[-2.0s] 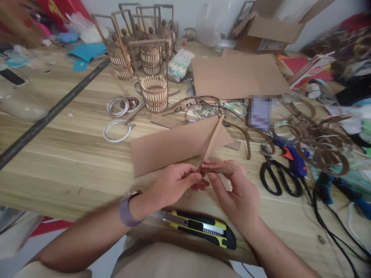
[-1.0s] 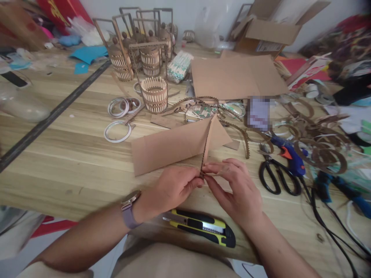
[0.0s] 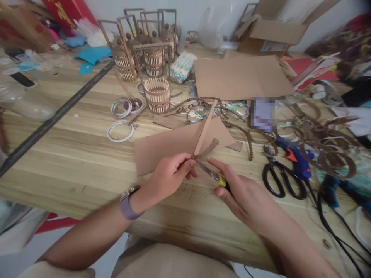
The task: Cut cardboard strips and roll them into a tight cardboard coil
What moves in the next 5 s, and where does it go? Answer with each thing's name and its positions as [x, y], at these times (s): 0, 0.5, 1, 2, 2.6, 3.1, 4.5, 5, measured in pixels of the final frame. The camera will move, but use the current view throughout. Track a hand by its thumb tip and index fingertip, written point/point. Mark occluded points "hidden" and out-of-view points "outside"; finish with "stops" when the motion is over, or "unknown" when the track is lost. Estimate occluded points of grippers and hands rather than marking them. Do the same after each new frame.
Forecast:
narrow corrugated cardboard strip: [201, 142] [207, 145] [206, 148] [208, 156] [209, 162] [208, 165] [203, 163] [206, 165]
yellow and black utility knife: [224, 183] [226, 185] [224, 188] [216, 204] stops
left hand: [195, 160]/[195, 170] [197, 166]/[196, 178] [199, 170]/[196, 183] [203, 177]/[197, 187] [209, 186]/[205, 195] [210, 188]/[203, 199] [211, 186]/[205, 189] [204, 185]/[203, 196]
right hand: [214, 183]/[208, 161] [214, 183]/[201, 164] [213, 183]/[197, 166] [213, 178]/[214, 175] [212, 183]/[212, 187] [213, 185]/[213, 190] [215, 184]/[213, 187] [217, 183]/[216, 188]

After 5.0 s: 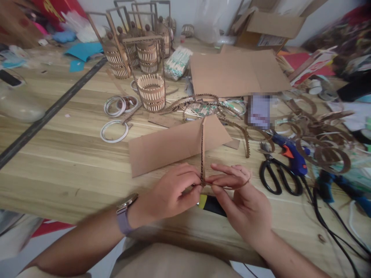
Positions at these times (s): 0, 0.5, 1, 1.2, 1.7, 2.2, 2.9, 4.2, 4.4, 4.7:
narrow corrugated cardboard strip: [203, 164] [203, 163] [206, 163] [204, 162] [201, 150] [197, 143] [209, 151] [207, 156] [206, 156] [203, 156]
yellow and black utility knife: [213, 205] [213, 205] [213, 205] [213, 205] [213, 201] [225, 189] [222, 188] [224, 188] stops
left hand: [200, 185]/[200, 196] [200, 183]/[202, 191] [202, 188]/[200, 195] [209, 190]/[204, 191] [193, 167]/[193, 176] [186, 154]/[187, 165] [194, 166]/[193, 178] [197, 170]/[195, 181] stops
right hand: [213, 183]/[213, 188] [208, 185]/[208, 188] [214, 183]/[214, 188] [212, 184]/[212, 190] [196, 196]/[199, 180] [216, 189]/[206, 177] [210, 184]/[199, 164] [212, 184]/[197, 169] [212, 185]/[198, 168] [214, 184]/[200, 173]

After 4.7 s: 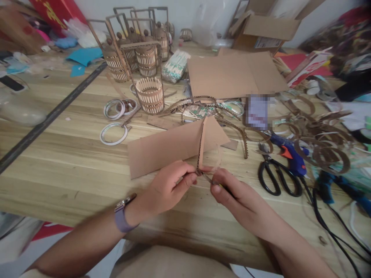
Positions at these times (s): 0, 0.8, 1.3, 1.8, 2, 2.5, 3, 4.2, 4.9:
narrow corrugated cardboard strip: [201, 158] [197, 153] [201, 167] [202, 171] [204, 170] [201, 171] [198, 172] [199, 171] [199, 175]
yellow and black utility knife: [222, 191] [214, 203] stops
left hand: [194, 174]/[196, 183] [192, 171]/[193, 178] [199, 185]/[201, 192] [203, 190]/[204, 196] [200, 187]/[203, 192] [199, 185]/[198, 194] [200, 189]/[195, 199] [199, 185]/[195, 197] [199, 188]/[196, 200]
right hand: [211, 186]/[198, 174] [208, 181]/[206, 170] [207, 184]/[205, 182] [213, 182]/[211, 188] [214, 181]/[211, 186] [209, 186]/[204, 189] [214, 185]/[210, 190] [211, 189]/[206, 193] [212, 185]/[211, 191]

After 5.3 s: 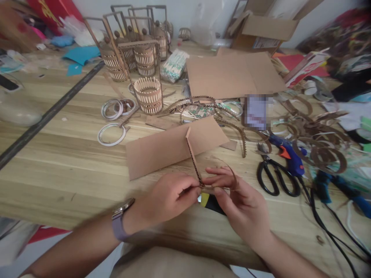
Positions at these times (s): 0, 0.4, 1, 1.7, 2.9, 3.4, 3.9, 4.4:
left hand: [198, 188]/[194, 200] [204, 186]/[203, 194] [199, 189]/[200, 198] [206, 186]/[201, 197] [200, 185]/[207, 194] [203, 187]/[205, 199] [201, 186]/[205, 198] [206, 184]/[209, 191]
right hand: [214, 185]/[211, 189] [212, 191]/[209, 194] [208, 193]/[205, 199] [210, 186]/[207, 189] [215, 186]/[207, 188] [219, 185]/[212, 185] [210, 185]/[206, 189] [208, 189]/[207, 192]

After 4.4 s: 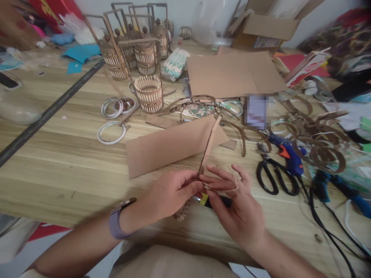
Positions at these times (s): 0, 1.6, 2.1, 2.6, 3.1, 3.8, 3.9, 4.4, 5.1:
left hand: [206, 183]/[209, 190] [202, 187]/[206, 198] [204, 184]/[206, 194] [206, 185]/[209, 193] [203, 189]/[207, 198] [204, 187]/[205, 199] [203, 188]/[205, 199] [205, 182]/[207, 192] [206, 184]/[208, 193]
right hand: [208, 187]/[206, 190] [215, 183]/[213, 186] [208, 186]/[209, 190] [209, 187]/[210, 191] [214, 184]/[212, 186] [211, 184]/[210, 187] [213, 183]/[212, 187] [207, 185]/[205, 188] [208, 186]/[206, 188]

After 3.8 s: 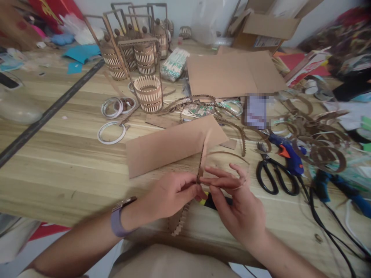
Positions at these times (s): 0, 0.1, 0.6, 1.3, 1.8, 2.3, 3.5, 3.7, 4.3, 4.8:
left hand: [203, 187]/[205, 198] [203, 187]/[205, 199] [204, 182]/[206, 192] [205, 184]/[207, 193] [204, 188]/[207, 198] [203, 183]/[205, 194] [204, 188]/[207, 196] [202, 183]/[206, 191] [201, 186]/[206, 195] [202, 183]/[204, 184]

